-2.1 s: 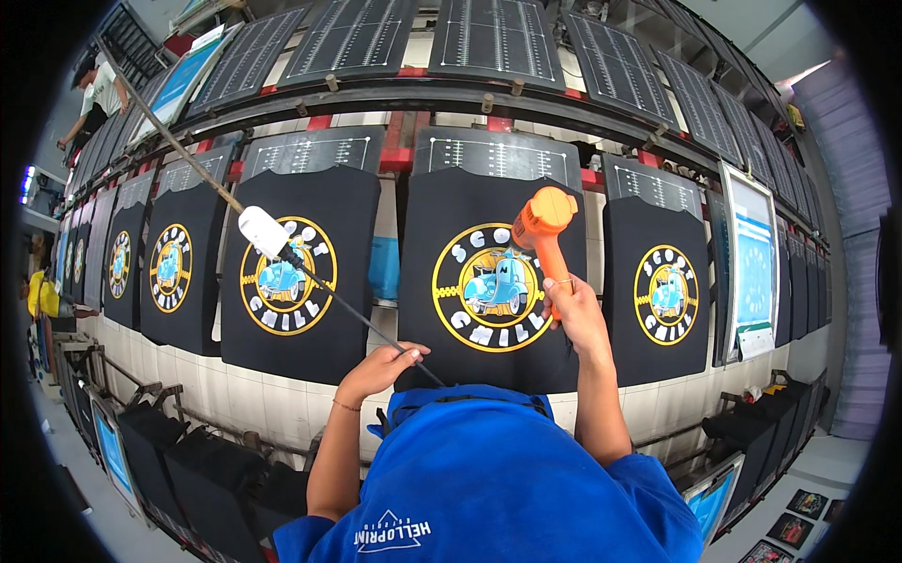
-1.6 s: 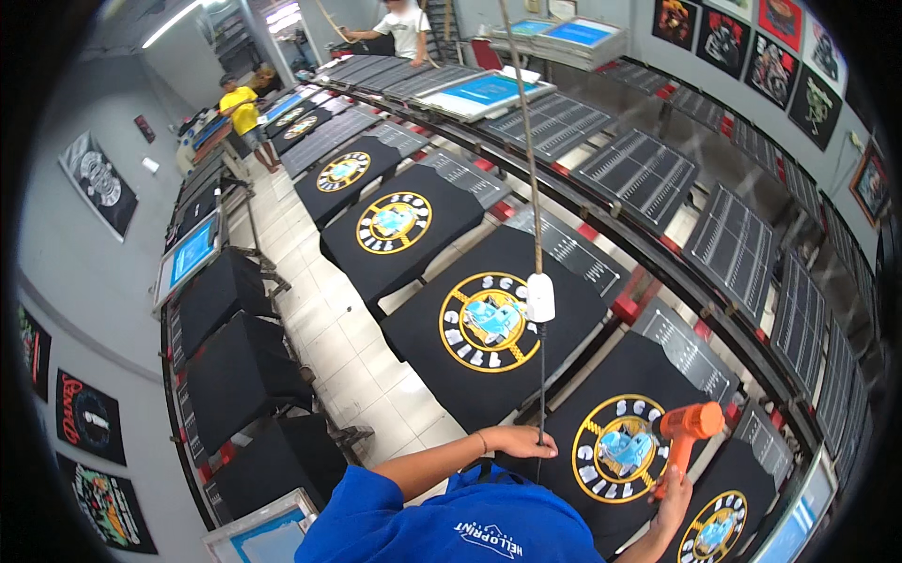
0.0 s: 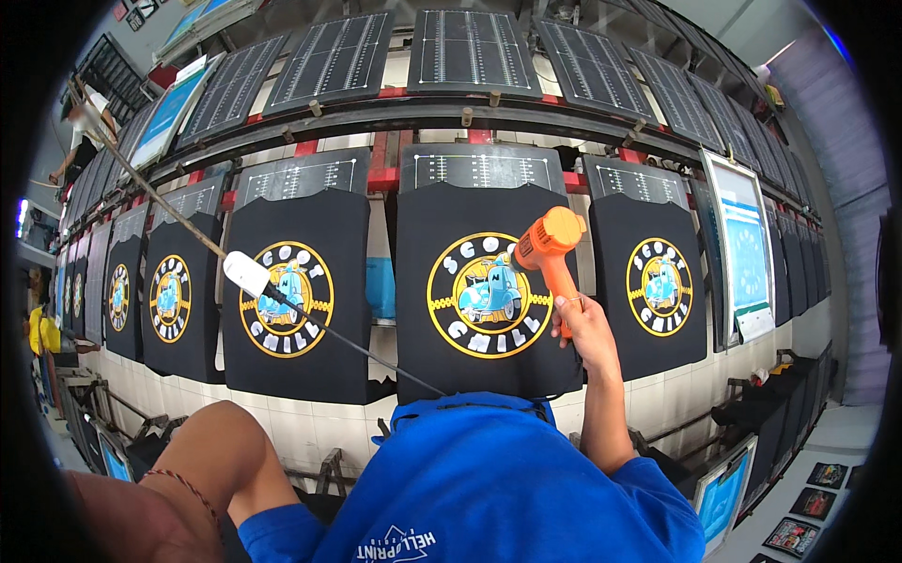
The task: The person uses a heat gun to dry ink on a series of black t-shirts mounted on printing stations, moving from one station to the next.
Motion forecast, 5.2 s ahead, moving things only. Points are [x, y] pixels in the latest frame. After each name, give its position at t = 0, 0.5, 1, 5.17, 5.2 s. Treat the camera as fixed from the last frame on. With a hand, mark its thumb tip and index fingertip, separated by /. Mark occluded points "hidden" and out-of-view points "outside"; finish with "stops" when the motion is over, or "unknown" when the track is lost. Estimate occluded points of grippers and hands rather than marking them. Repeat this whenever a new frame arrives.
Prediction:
orange heat gun: [551, 246] [548, 248] [511, 240] [526, 261] [532, 259]
right hand: [555, 298]/[553, 307] [556, 299]/[554, 308] [528, 291]/[524, 297] [543, 312]/[541, 318] [547, 313]/[544, 318]

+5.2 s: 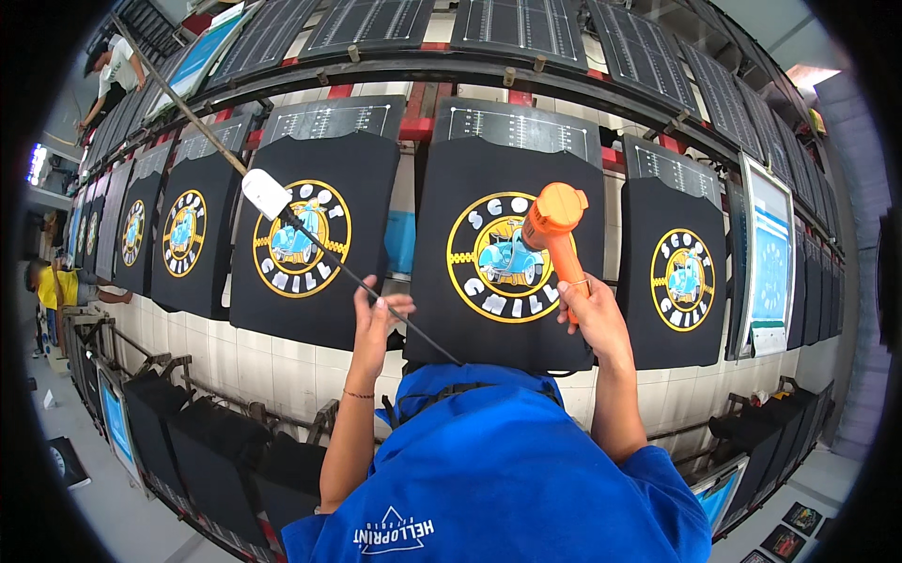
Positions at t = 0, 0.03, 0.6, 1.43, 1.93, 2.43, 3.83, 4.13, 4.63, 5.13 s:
orange heat gun: [554, 225] [561, 224] [582, 239] [576, 253] [577, 253] [563, 258] [545, 260] [548, 259] [546, 267] [526, 262]
black power cord with white socket: [338, 263] [337, 263] [278, 268] [283, 261] [282, 263] [284, 258] hidden [284, 257] stops
left hand: [376, 297]/[375, 281] [376, 299]/[380, 286] [335, 309]/[334, 310] stops
right hand: [565, 281]/[561, 287] [568, 283]/[565, 288] [589, 295]/[583, 299] [592, 312]/[587, 315] [588, 313]/[585, 315] [578, 320]/[574, 319] [565, 323]/[561, 320] [567, 322]/[563, 314] [569, 325]/[566, 323] [551, 322]/[548, 319]

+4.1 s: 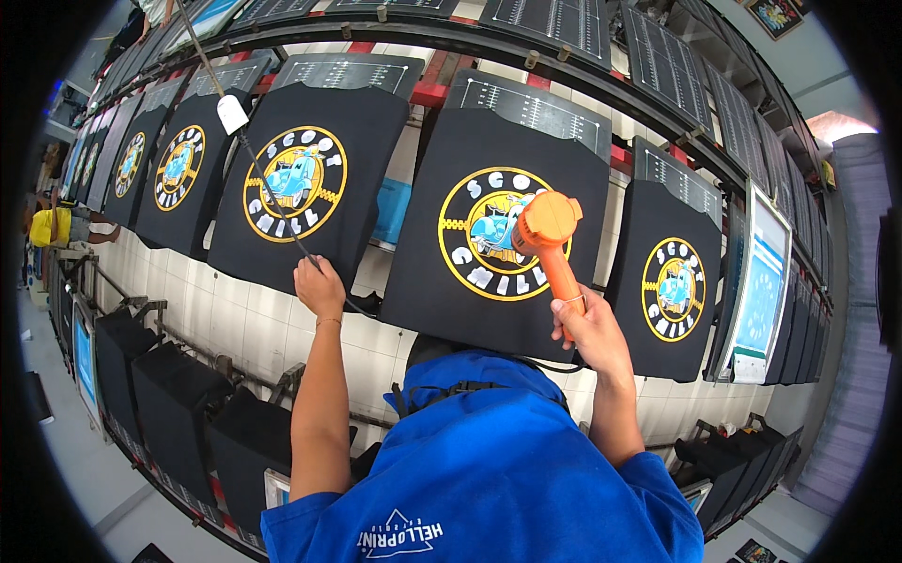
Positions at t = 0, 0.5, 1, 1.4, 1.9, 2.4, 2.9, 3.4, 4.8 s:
orange heat gun: [545, 234] [542, 241] [522, 233] [515, 226] [502, 220] [493, 210] [491, 186] [527, 185] [529, 178]
right hand: [556, 301]/[553, 295] [558, 305]/[555, 305] [540, 298]/[537, 297] [532, 290]/[529, 293] [521, 283]/[520, 286] [512, 274]/[510, 273] [510, 248]/[510, 252] [533, 244]/[531, 251] [530, 237]/[529, 244]

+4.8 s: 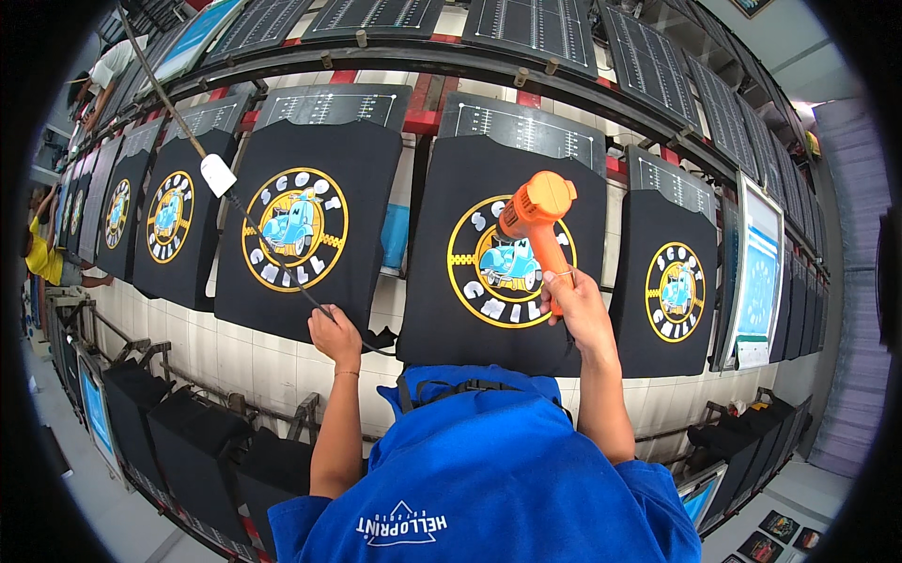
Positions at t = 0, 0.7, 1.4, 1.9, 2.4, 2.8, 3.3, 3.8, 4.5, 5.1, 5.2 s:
orange heat gun: [537, 214] [537, 228] [542, 268] [559, 276] [583, 235] [634, 285] [742, 276] [732, 261] stops
black power cord with white socket: [275, 258] [274, 256] [274, 254] [276, 253] [273, 256] [321, 307] [439, 323] [418, 312] [422, 297] stops
left hand: [333, 307]/[331, 310] [332, 306]/[332, 311] [331, 305]/[329, 308] [330, 303]/[329, 308] [331, 310]/[336, 317] [407, 348]/[414, 359] [512, 350]/[518, 360] [489, 344]/[482, 344] [490, 336]/[477, 339] stops
right hand: [543, 274]/[541, 278] [546, 287]/[540, 291] [550, 332]/[547, 329] [565, 339]/[560, 336] [576, 294]/[572, 297] [644, 339]/[631, 335] [739, 310]/[730, 311] [733, 294]/[724, 298] stops

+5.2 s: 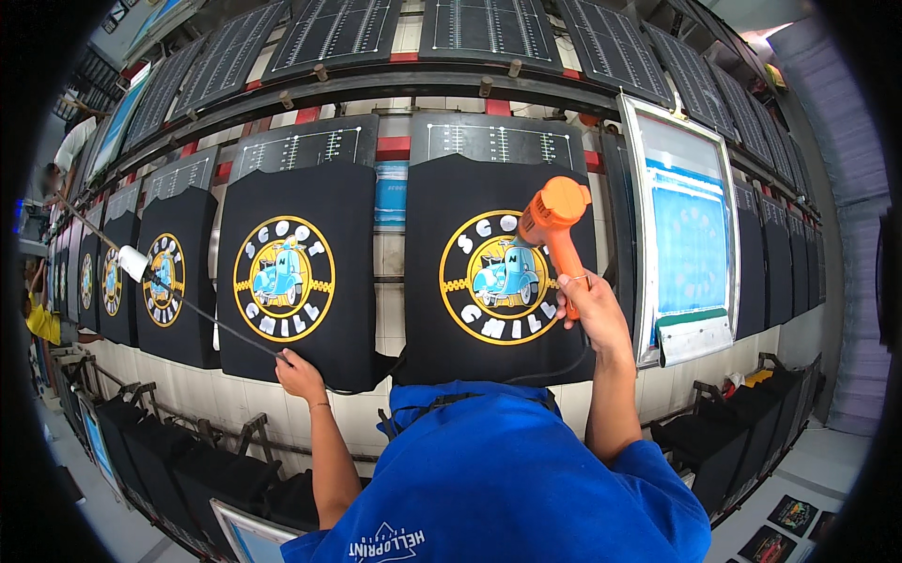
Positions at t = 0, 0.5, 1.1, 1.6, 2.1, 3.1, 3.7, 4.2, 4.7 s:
orange heat gun: [555, 220] [564, 225] [569, 226] [533, 228] [520, 234] [502, 247] [531, 238] [509, 276] [501, 281]
right hand: [559, 278]/[556, 284] [572, 280]/[568, 288] [574, 283]/[569, 289] [548, 287]/[545, 294] [534, 295]/[531, 300] [521, 310]/[521, 311] [544, 299]/[540, 302] [531, 337]/[532, 342] [523, 343]/[524, 345]

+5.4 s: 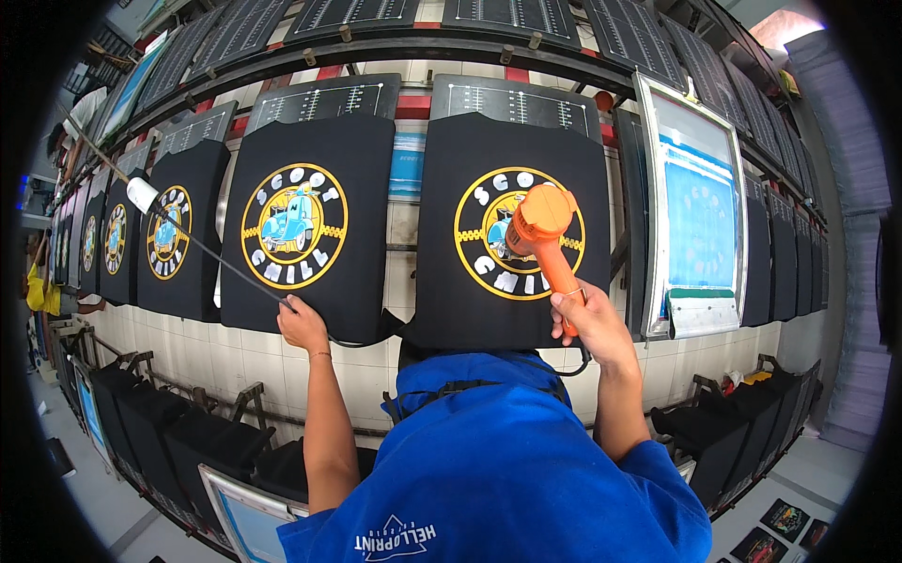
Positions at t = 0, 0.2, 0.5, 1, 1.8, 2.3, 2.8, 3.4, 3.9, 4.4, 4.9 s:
orange heat gun: [541, 229] [545, 234] [555, 236] [575, 241] [594, 233] [592, 231] [586, 226] [605, 224] [594, 209] [603, 222] [612, 230]
right hand: [555, 295]/[553, 299] [559, 298]/[557, 303] [567, 299]/[562, 300] [582, 302]/[578, 304] [584, 293]/[583, 292] [583, 287]/[581, 291] [576, 283]/[574, 290] [586, 278]/[585, 284] [581, 262]/[581, 272] [591, 275]/[588, 283] [599, 283]/[597, 291]

